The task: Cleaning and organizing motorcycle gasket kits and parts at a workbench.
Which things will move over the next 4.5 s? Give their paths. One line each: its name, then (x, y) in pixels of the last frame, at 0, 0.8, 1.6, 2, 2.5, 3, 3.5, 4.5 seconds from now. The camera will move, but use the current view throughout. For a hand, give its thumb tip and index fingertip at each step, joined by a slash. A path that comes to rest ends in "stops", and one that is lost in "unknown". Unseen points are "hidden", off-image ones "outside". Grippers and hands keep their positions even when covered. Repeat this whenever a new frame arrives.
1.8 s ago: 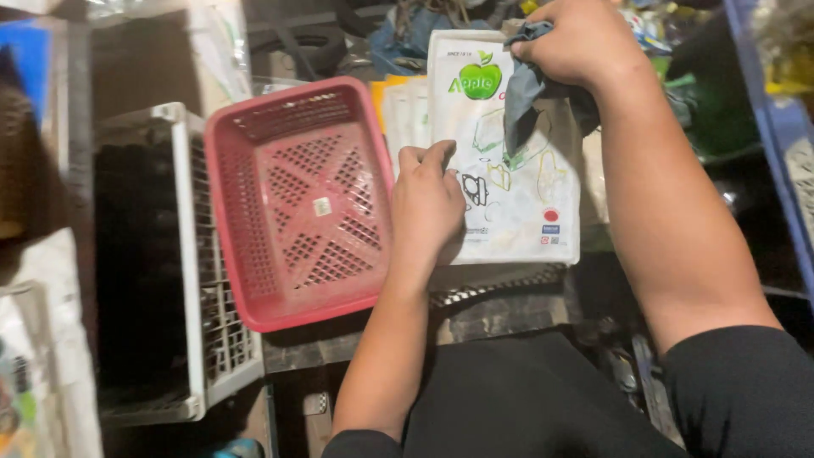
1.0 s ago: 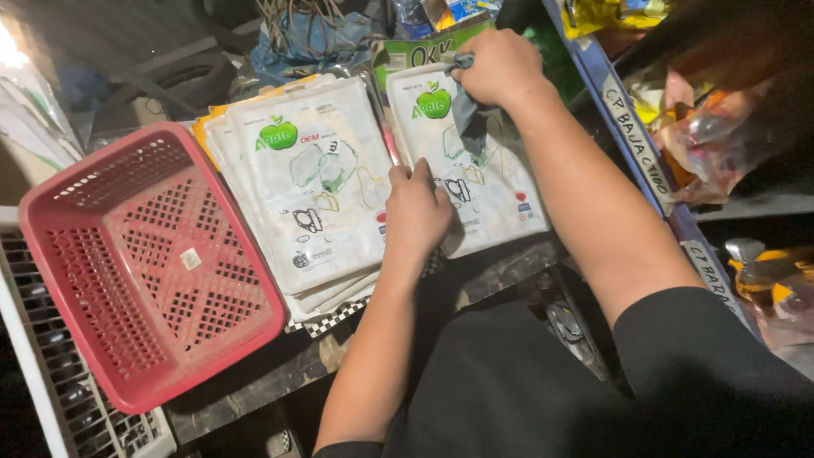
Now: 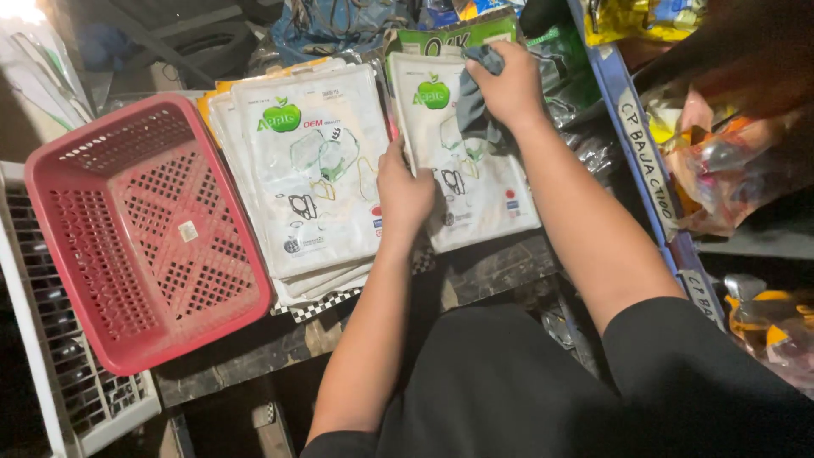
blue-grey cleaning rag: (476, 97) (429, 138) (443, 114) (396, 112) (385, 87) (376, 87) (355, 92) (380, 108)
white Apple OEM gasket packet: (460, 150) (436, 148) (424, 165) (418, 164) (400, 167) (389, 157) (368, 108) (348, 103)
left hand: (419, 173)/(401, 139) (410, 155)/(388, 112) (392, 175)/(372, 127) (390, 181)/(372, 122) (370, 179)/(357, 128) (361, 170)/(341, 120) (366, 181)/(364, 161) (306, 141)/(355, 132)
right hand: (473, 66)/(486, 47) (423, 170)/(423, 132) (439, 140)/(449, 115) (391, 149)/(401, 114) (386, 123)/(381, 91) (384, 127)/(378, 105) (370, 138)/(384, 106) (403, 144)/(388, 105)

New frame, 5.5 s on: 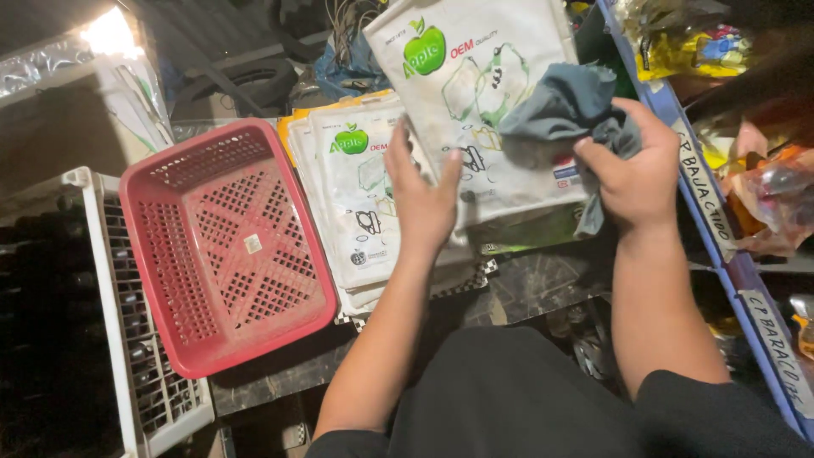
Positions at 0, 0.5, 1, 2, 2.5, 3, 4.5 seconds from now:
blue-grey cleaning rag: (572, 117) (491, 188) (475, 187) (444, 199) (490, 160) (520, 110) (532, 198)
white Apple OEM gasket packet: (481, 102) (447, 116) (461, 131) (496, 164) (468, 161) (469, 133) (490, 87)
left hand: (458, 156)/(402, 121) (439, 147)/(428, 133) (463, 168)/(455, 152) (476, 187)/(482, 166) (457, 178)/(452, 154) (459, 203)/(460, 181) (515, 197)/(501, 110)
right hand: (589, 147)/(597, 108) (494, 234)/(484, 201) (471, 185)/(491, 122) (473, 222)/(417, 165) (507, 161)/(491, 147) (532, 124)/(544, 85) (501, 163)/(503, 126)

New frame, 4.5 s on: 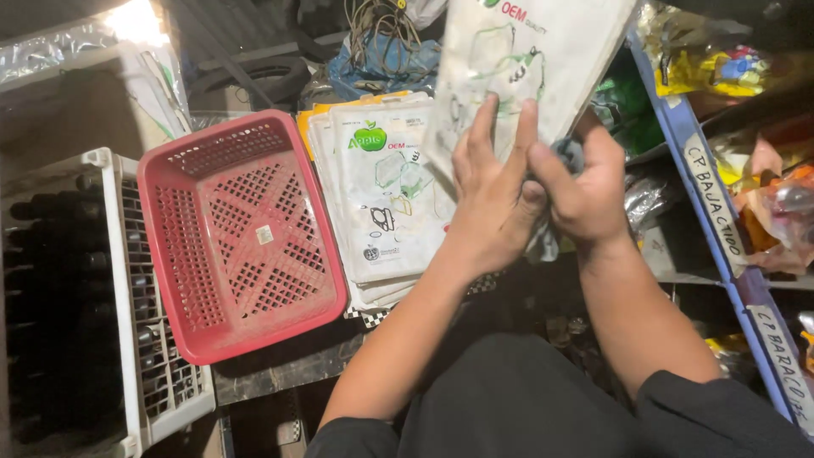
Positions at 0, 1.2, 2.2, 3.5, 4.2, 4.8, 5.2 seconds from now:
blue-grey cleaning rag: (560, 191) (507, 195) (560, 227) (536, 170) (470, 182) (421, 157) (471, 112)
white Apple OEM gasket packet: (528, 76) (415, 185) (380, 178) stops
green OKK gasket kit packet: (566, 239) (566, 239) (562, 130) (611, 102) (477, 148) (446, 167) (450, 174)
left hand: (547, 186)/(533, 102) (463, 209)/(422, 184) (535, 175)/(487, 144) (509, 144)/(501, 113) (434, 181)/(419, 155) (419, 189)/(397, 149) (433, 192)/(406, 150)
right hand: (531, 155)/(533, 119) (487, 172)/(494, 155) (563, 193)/(573, 163) (528, 136)/(538, 101) (488, 192)/(474, 152) (451, 188)/(423, 162) (491, 137)/(467, 125)

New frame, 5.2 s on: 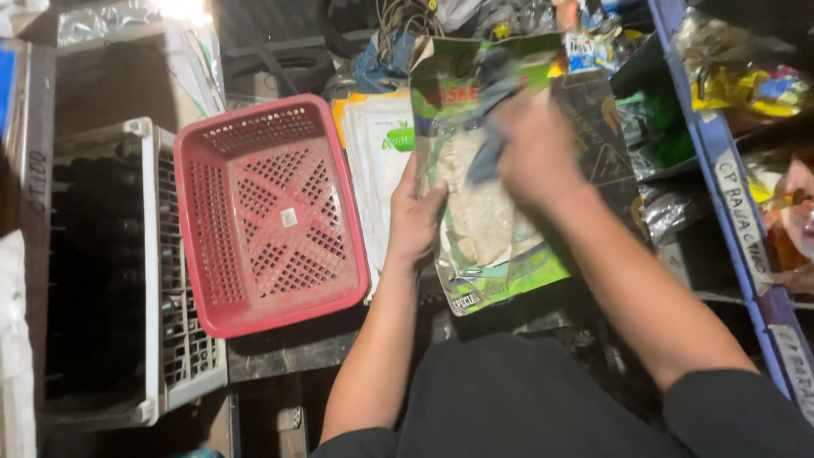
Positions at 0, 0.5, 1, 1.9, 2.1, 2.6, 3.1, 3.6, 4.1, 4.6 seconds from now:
blue-grey cleaning rag: (493, 112) (506, 150) (460, 188) (617, 133) (630, 139) (469, 174) (459, 204) (475, 105) (478, 135) (504, 137)
green OKK gasket kit packet: (490, 172) (461, 143) (470, 131) (523, 119) (547, 96) (444, 97) (451, 122) (458, 150) (430, 144) (444, 103)
left hand: (447, 188)/(423, 144) (427, 165)/(397, 125) (432, 154)/(397, 119) (462, 157)/(412, 104) (556, 135)/(495, 78) (444, 114)/(458, 132) (395, 147)/(422, 132) (446, 173)/(444, 154) (413, 168)/(409, 142) (482, 142)/(480, 131)
right hand: (511, 139)/(488, 124) (524, 170)/(515, 144) (485, 216)/(470, 204) (624, 133)/(623, 109) (612, 144)/(616, 121) (463, 229)/(468, 189) (479, 213)/(471, 193) (473, 150)/(470, 115) (490, 153)/(483, 119) (504, 183)/(503, 142)

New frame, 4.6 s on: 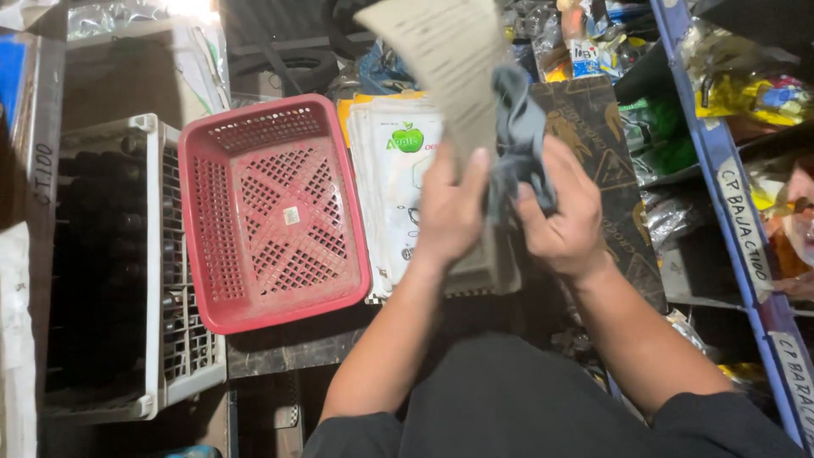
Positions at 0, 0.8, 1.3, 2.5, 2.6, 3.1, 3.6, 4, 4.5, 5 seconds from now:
blue-grey cleaning rag: (518, 142) (525, 183) (518, 180) (563, 177) (566, 178) (562, 175) (569, 176) (593, 184) (579, 182) (532, 168)
green OKK gasket kit packet: (460, 108) (462, 178) (458, 175) (519, 167) (523, 167) (517, 168) (526, 163) (547, 161) (531, 163) (469, 159)
stack of white and yellow gasket packets: (399, 197) (399, 197) (399, 197) (448, 152) (450, 144) (440, 155) (438, 141) (452, 140) (435, 148) (193, 249)
left hand: (496, 146)/(494, 136) (507, 207)/(472, 176) (466, 199)/(424, 172) (485, 210)/(447, 174) (478, 205)/(449, 169) (467, 196)/(396, 188) (472, 193)/(420, 178) (489, 196)/(427, 158) (468, 193)/(412, 154) (396, 210)/(338, 152)
right hand: (517, 187)/(516, 147) (520, 189)/(531, 184) (507, 187)/(519, 180) (562, 190)/(558, 172) (564, 190)/(560, 174) (564, 186)/(560, 168) (560, 186)/(557, 167) (580, 193)/(578, 170) (567, 193)/(564, 171) (533, 186)/(511, 165)

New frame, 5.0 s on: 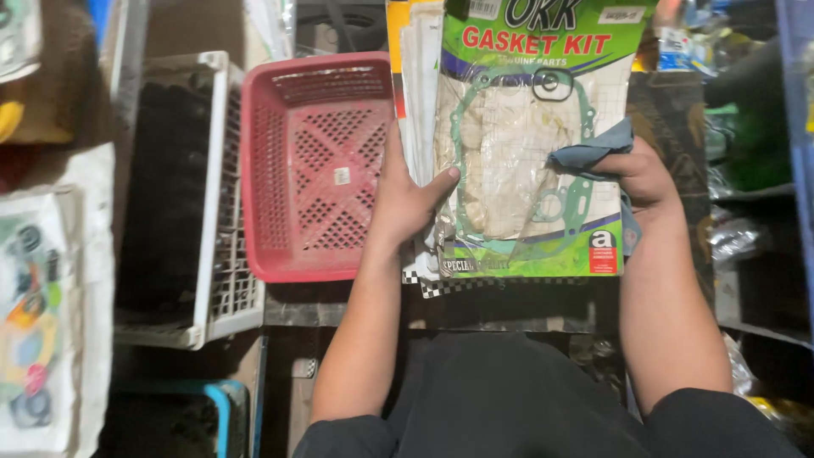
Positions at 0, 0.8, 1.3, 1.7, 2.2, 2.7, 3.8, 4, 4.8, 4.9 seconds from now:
blue-grey cleaning rag: (595, 153) (430, 158) (394, 160) (388, 157) (388, 155) (388, 154) (390, 153) (388, 152) (384, 155) (385, 144)
green OKK gasket kit packet: (534, 134) (366, 154) (337, 160) (333, 161) (332, 157) (337, 160) (333, 159) (332, 158) (311, 165) (319, 162)
stack of white and yellow gasket packets: (420, 127) (250, 170) (226, 159) (229, 150) (227, 142) (236, 143) (237, 140) (234, 136) (219, 131) (219, 128)
left hand: (451, 177)/(402, 108) (296, 208)/(239, 167) (263, 201)/(216, 164) (266, 195)/(225, 168) (256, 194)/(225, 180) (269, 203)/(244, 188) (257, 191)/(227, 176) (254, 194)/(221, 171) (248, 199)/(212, 166) (273, 201)/(229, 161)
right hand: (593, 171)/(571, 147) (430, 172)/(425, 152) (391, 180)/(398, 169) (378, 177)/(410, 174) (384, 166)/(408, 167) (383, 161)/(410, 135) (393, 159)/(409, 149) (396, 160)/(409, 150) (389, 167)/(416, 145) (391, 149)/(416, 106)

